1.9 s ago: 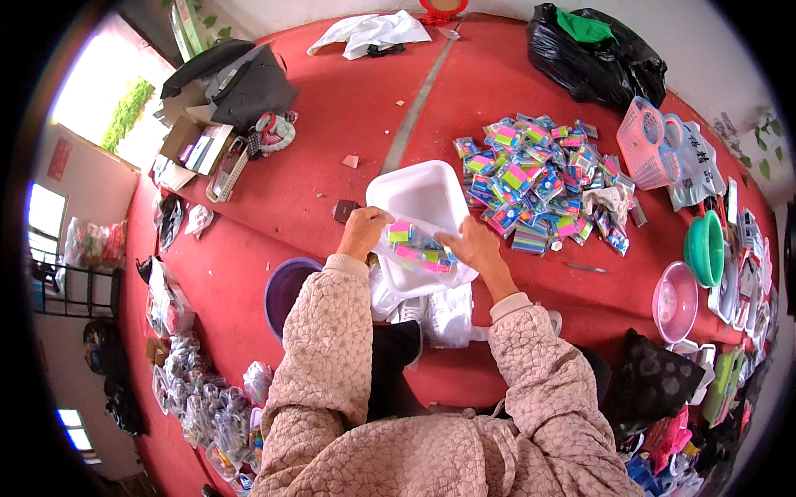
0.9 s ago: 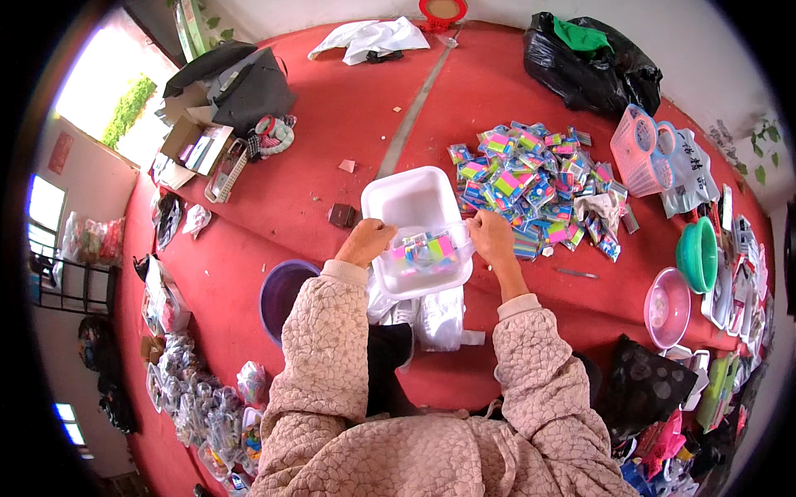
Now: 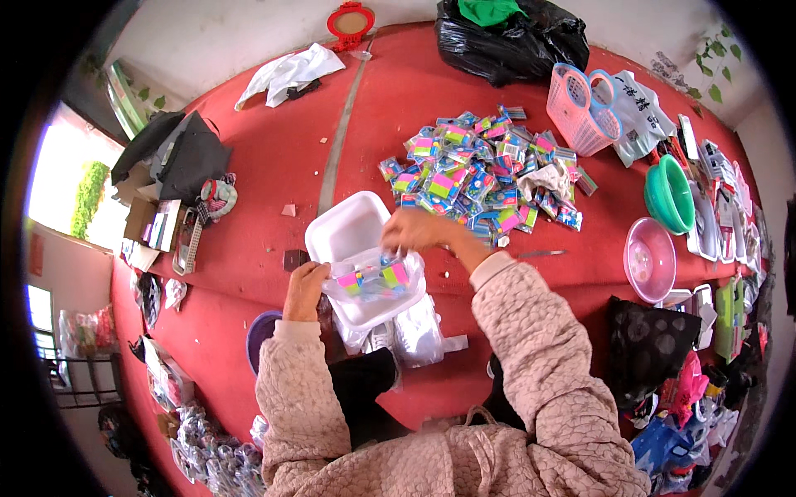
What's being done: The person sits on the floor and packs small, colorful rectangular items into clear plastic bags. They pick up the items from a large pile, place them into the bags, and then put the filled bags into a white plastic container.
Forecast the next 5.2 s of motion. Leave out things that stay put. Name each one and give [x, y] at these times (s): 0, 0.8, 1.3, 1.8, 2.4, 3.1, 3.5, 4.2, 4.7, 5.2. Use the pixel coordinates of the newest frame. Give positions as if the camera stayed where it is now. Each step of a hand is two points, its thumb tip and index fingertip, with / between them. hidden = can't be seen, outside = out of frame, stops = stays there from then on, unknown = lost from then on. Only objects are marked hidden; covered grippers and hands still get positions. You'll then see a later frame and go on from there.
clear plastic bag of colorful packets: [373, 278] [387, 264] [386, 264] [386, 263] [383, 265] [379, 267] [381, 270] [365, 277] [356, 272] [363, 256]
small pink and green packet: hidden hidden hidden hidden hidden [411, 226] [427, 192] [367, 274] hidden hidden
left hand: [328, 267]/[331, 274] [343, 250]/[342, 259] [349, 252]/[345, 262] [348, 249]/[343, 258] [345, 256]/[345, 260] [335, 261]/[337, 264] [350, 269]/[354, 270] [330, 263]/[334, 271] [295, 258]/[300, 261] [275, 233]/[278, 228]
right hand: [392, 244]/[391, 247] [455, 179]/[457, 167] [423, 209]/[426, 196] [447, 190]/[448, 182] [421, 217]/[410, 199] [414, 242]/[422, 226] [418, 208]/[415, 203] [384, 279]/[379, 268] [391, 239]/[397, 243] [396, 203]/[401, 222]

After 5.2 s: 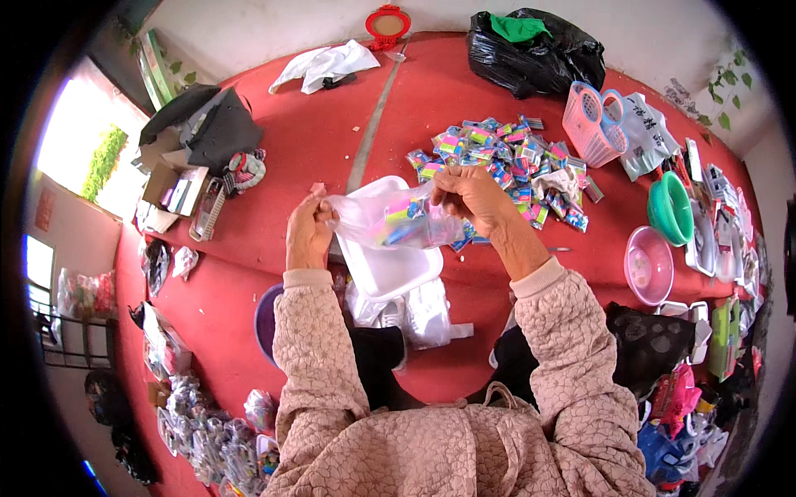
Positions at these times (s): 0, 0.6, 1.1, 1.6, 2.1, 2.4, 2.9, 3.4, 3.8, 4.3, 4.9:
clear plastic bag of colorful packets: [400, 220] [492, 256] [501, 261] [475, 259] [451, 247] [459, 246] [471, 230] [469, 259] [493, 245] [471, 280] [468, 260]
left hand: [317, 194]/[321, 190] [478, 231]/[496, 206] [481, 230]/[481, 225] [447, 210]/[448, 222] [453, 201]/[454, 216] [456, 193]/[460, 204] [443, 188]/[449, 170] [448, 188]/[452, 201] [473, 238]/[486, 221] [470, 215]/[484, 189] [429, 186]/[442, 174]
right hand: [439, 173]/[442, 189] [491, 220]/[489, 216] [486, 215]/[494, 217] [470, 209]/[479, 193] [457, 227]/[456, 216] [470, 213]/[465, 203] [502, 187]/[489, 203] [460, 211]/[460, 231] [477, 204]/[475, 208] [462, 253]/[464, 259] [466, 227]/[458, 240]

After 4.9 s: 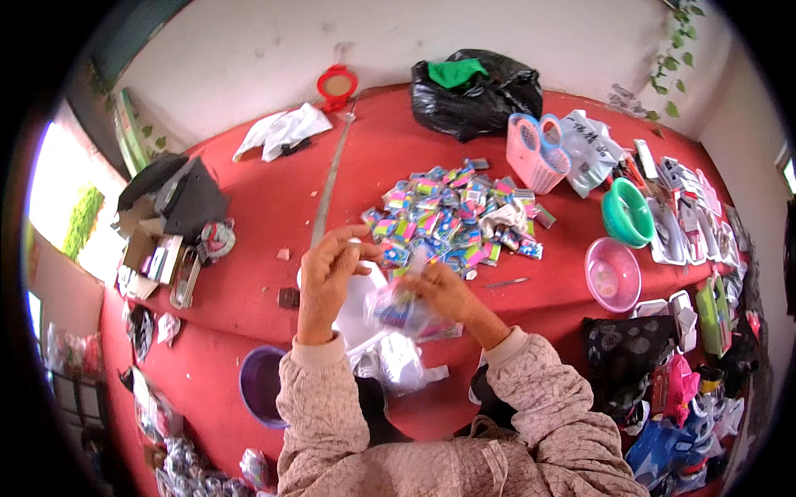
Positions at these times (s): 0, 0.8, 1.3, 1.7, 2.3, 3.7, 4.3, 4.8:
clear plastic bag of colorful packets: [410, 308] [428, 294] [435, 292] [427, 302] [429, 294] [413, 300] [413, 295] [411, 301]
left hand: [357, 249]/[368, 236] [404, 269]/[402, 272] [411, 272]/[414, 268] [403, 263]/[403, 276] [391, 271]/[389, 274] [390, 264]/[392, 279] [389, 270]/[382, 283] [391, 278]/[383, 291]
right hand: [403, 279]/[400, 291] [420, 254]/[406, 264] [426, 251]/[413, 259] [416, 267]/[406, 272] [414, 253]/[407, 249] [396, 262]/[401, 263] [395, 280]/[393, 267] [405, 275]/[395, 262]

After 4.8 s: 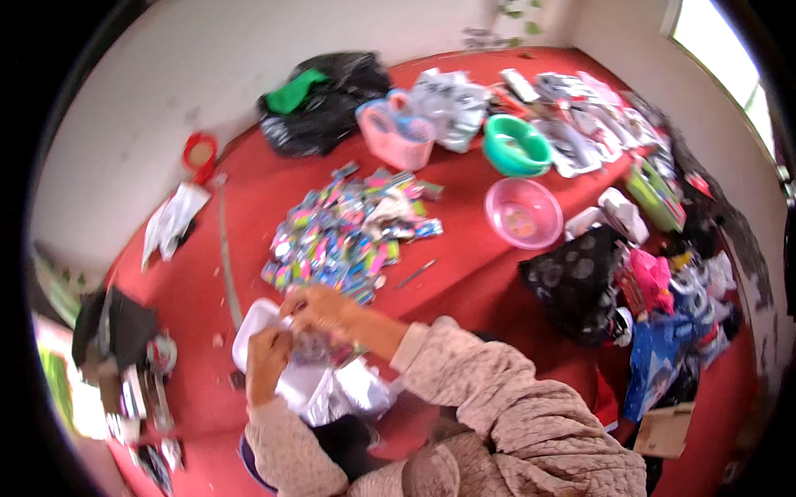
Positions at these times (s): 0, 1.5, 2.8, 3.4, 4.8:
clear plastic bag of colorful packets: [317, 345] [303, 308] [286, 359] stops
left hand: [290, 333]/[290, 347] [261, 295]/[265, 276] [258, 366]/[259, 359] [268, 355]/[272, 355] [258, 346]/[257, 334]
right hand: [298, 326]/[285, 317] [294, 268]/[307, 282] [290, 345]/[299, 353] [259, 346]/[268, 349] [283, 362]/[282, 360]

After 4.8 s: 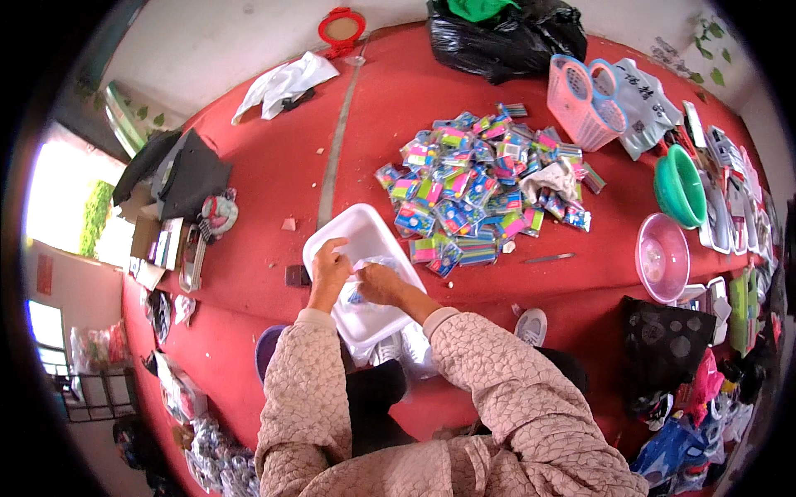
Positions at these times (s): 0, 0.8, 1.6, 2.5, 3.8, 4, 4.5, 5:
left hand: [344, 258]/[348, 243] [361, 271]/[362, 269] [353, 272]/[355, 276] [351, 275]/[350, 276] [367, 278]/[366, 277] [366, 278]/[365, 277] [366, 280]/[365, 278] [345, 272]/[342, 267]
right hand: [362, 283]/[362, 279] [363, 267]/[360, 275] [353, 273]/[361, 265] [356, 276]/[358, 269] [382, 262]/[382, 261] [372, 287]/[383, 283] [377, 282]/[381, 279] [379, 276]/[385, 276]

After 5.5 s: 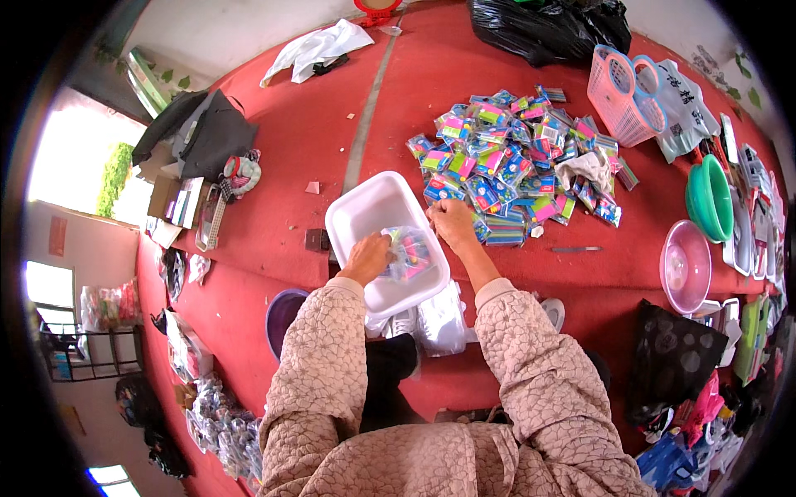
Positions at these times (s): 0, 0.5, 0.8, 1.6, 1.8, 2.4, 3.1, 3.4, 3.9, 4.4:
clear plastic bag of colorful packets: [405, 253] [374, 231] [408, 217] [292, 307] [218, 379] [317, 477] [293, 430] stops
left hand: [393, 258]/[387, 248] [357, 229]/[354, 229] [382, 218]/[378, 226] [231, 330]/[249, 339] [190, 404]/[202, 409] [296, 483]/[303, 483] [316, 460]/[322, 455] [342, 458]/[346, 454] [292, 397]/[300, 404] [346, 404]/[340, 413]
right hand: [430, 210]/[431, 218] [426, 213]/[428, 220] [428, 208]/[406, 209] [453, 326]/[435, 314] [483, 289]/[474, 293] [477, 277]/[472, 279] [492, 268]/[487, 269] [485, 271]/[480, 271] [484, 292]/[479, 292] [486, 348]/[477, 350]

